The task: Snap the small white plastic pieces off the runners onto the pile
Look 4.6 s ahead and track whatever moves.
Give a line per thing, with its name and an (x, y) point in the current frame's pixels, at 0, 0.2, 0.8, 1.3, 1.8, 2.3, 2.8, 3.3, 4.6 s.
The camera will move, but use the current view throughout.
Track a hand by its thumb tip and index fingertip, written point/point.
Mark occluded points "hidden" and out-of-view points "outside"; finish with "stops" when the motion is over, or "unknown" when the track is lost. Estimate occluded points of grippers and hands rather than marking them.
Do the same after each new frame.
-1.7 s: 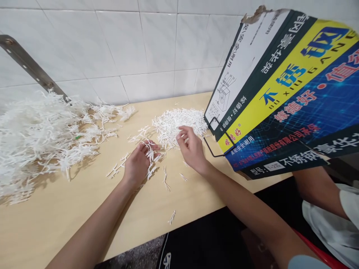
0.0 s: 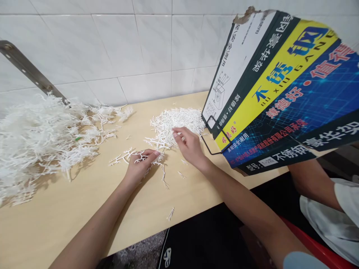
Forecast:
left hand: (159, 152)/(158, 157) (158, 152)/(157, 157) (153, 147)/(153, 155) (154, 148)/(155, 157) (162, 156)/(161, 159) (160, 153)/(157, 158) (162, 155)/(159, 160) (158, 153)/(157, 156) (162, 158)/(162, 161)
right hand: (176, 134)/(173, 130) (160, 154)/(160, 155) (175, 138)/(171, 129) (158, 161)/(157, 162) (164, 153)/(164, 158) (167, 147)/(161, 138) (185, 131)/(181, 118) (162, 153)/(162, 151) (165, 142)/(169, 145)

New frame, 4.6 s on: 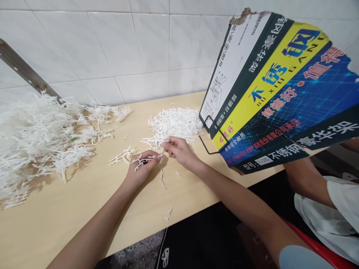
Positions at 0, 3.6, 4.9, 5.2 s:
left hand: (160, 158)/(159, 161) (73, 166)/(80, 157) (157, 226)/(165, 215) (160, 215)/(160, 200)
right hand: (163, 142)/(167, 145) (178, 181)/(174, 168) (171, 200)/(165, 197) (171, 206)/(164, 202)

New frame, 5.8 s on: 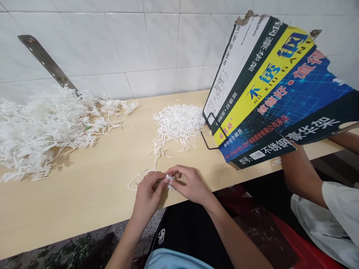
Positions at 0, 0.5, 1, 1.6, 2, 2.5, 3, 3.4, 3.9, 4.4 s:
white branched plastic runner with long stem: (167, 181) (168, 186) (157, 184) (156, 154) (152, 158) (158, 151) (157, 156) (155, 156) (157, 163) (157, 157)
left hand: (168, 179)/(170, 180) (167, 181)/(167, 185) (163, 180)/(160, 187) (159, 149)/(158, 155) (153, 156)/(148, 163) (156, 149)/(156, 147) (162, 156)/(163, 147) (163, 158)/(162, 150) (162, 163)/(161, 159) (158, 154)/(160, 149)
right hand: (170, 179)/(168, 176) (169, 178)/(171, 184) (190, 153)/(192, 163) (161, 147)/(160, 151) (169, 144)/(174, 155) (169, 143)/(163, 141) (160, 156)/(164, 155) (160, 157)/(163, 160) (167, 143)/(168, 151) (160, 156)/(162, 161)

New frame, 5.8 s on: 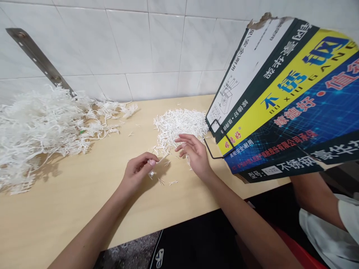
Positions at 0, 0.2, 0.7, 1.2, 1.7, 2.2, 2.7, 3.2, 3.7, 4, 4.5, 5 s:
white branched plastic runner with long stem: (153, 168) (147, 157) (117, 153) (109, 156) (139, 171) (143, 179) (144, 178) (145, 181) (146, 181) (145, 180) (146, 182) (145, 179)
left hand: (155, 161)/(157, 164) (144, 160)/(147, 156) (100, 150)/(91, 145) (92, 149)/(87, 147) (132, 149)/(139, 142) (149, 156)/(160, 159) (157, 161)/(155, 161) (158, 164)/(156, 167) (159, 166)/(153, 171) (156, 159)/(150, 166) (158, 161)/(153, 166) (156, 157)/(154, 162)
right hand: (183, 143)/(180, 136) (181, 149)/(176, 149) (157, 200)/(144, 185) (129, 140)/(129, 130) (162, 142)/(154, 140) (146, 158)/(145, 157) (154, 157)/(157, 160) (154, 161)/(158, 164) (162, 149)/(163, 145) (174, 149)/(173, 147) (170, 163)/(173, 166) (153, 159)/(154, 157)

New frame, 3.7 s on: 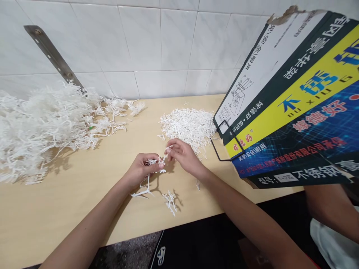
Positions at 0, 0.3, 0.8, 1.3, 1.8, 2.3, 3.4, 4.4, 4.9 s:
left hand: (165, 165)/(159, 170) (163, 159)/(157, 165) (165, 161)/(159, 165) (163, 156)/(161, 161) (169, 167)/(167, 170) (171, 171)/(167, 177) (168, 168)/(166, 173) (162, 160)/(161, 151) (164, 164)/(160, 171)
right hand: (169, 149)/(169, 145) (182, 149)/(180, 147) (177, 164)/(179, 166) (160, 159)/(160, 157) (163, 158)/(166, 160) (171, 146)/(170, 143) (178, 140)/(176, 140) (164, 154)/(166, 151) (163, 160)/(163, 154)

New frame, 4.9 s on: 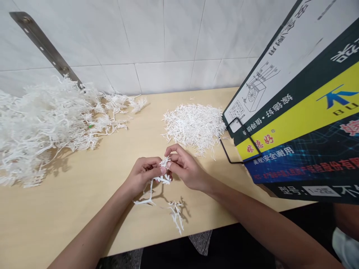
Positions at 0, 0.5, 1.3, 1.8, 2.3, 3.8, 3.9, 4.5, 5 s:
left hand: (168, 168)/(164, 176) (167, 167)/(161, 173) (169, 161)/(165, 171) (167, 161)/(163, 172) (166, 163)/(161, 173) (168, 166)/(159, 176) (168, 167)/(159, 177) (167, 168)/(160, 178) (168, 173)/(161, 181)
right hand: (167, 164)/(166, 157) (166, 168)/(171, 171) (194, 139)/(191, 132) (174, 156)/(169, 154) (166, 163)/(169, 168) (168, 161)/(169, 167) (168, 164)/(171, 169) (170, 160)/(169, 159) (175, 156)/(178, 161)

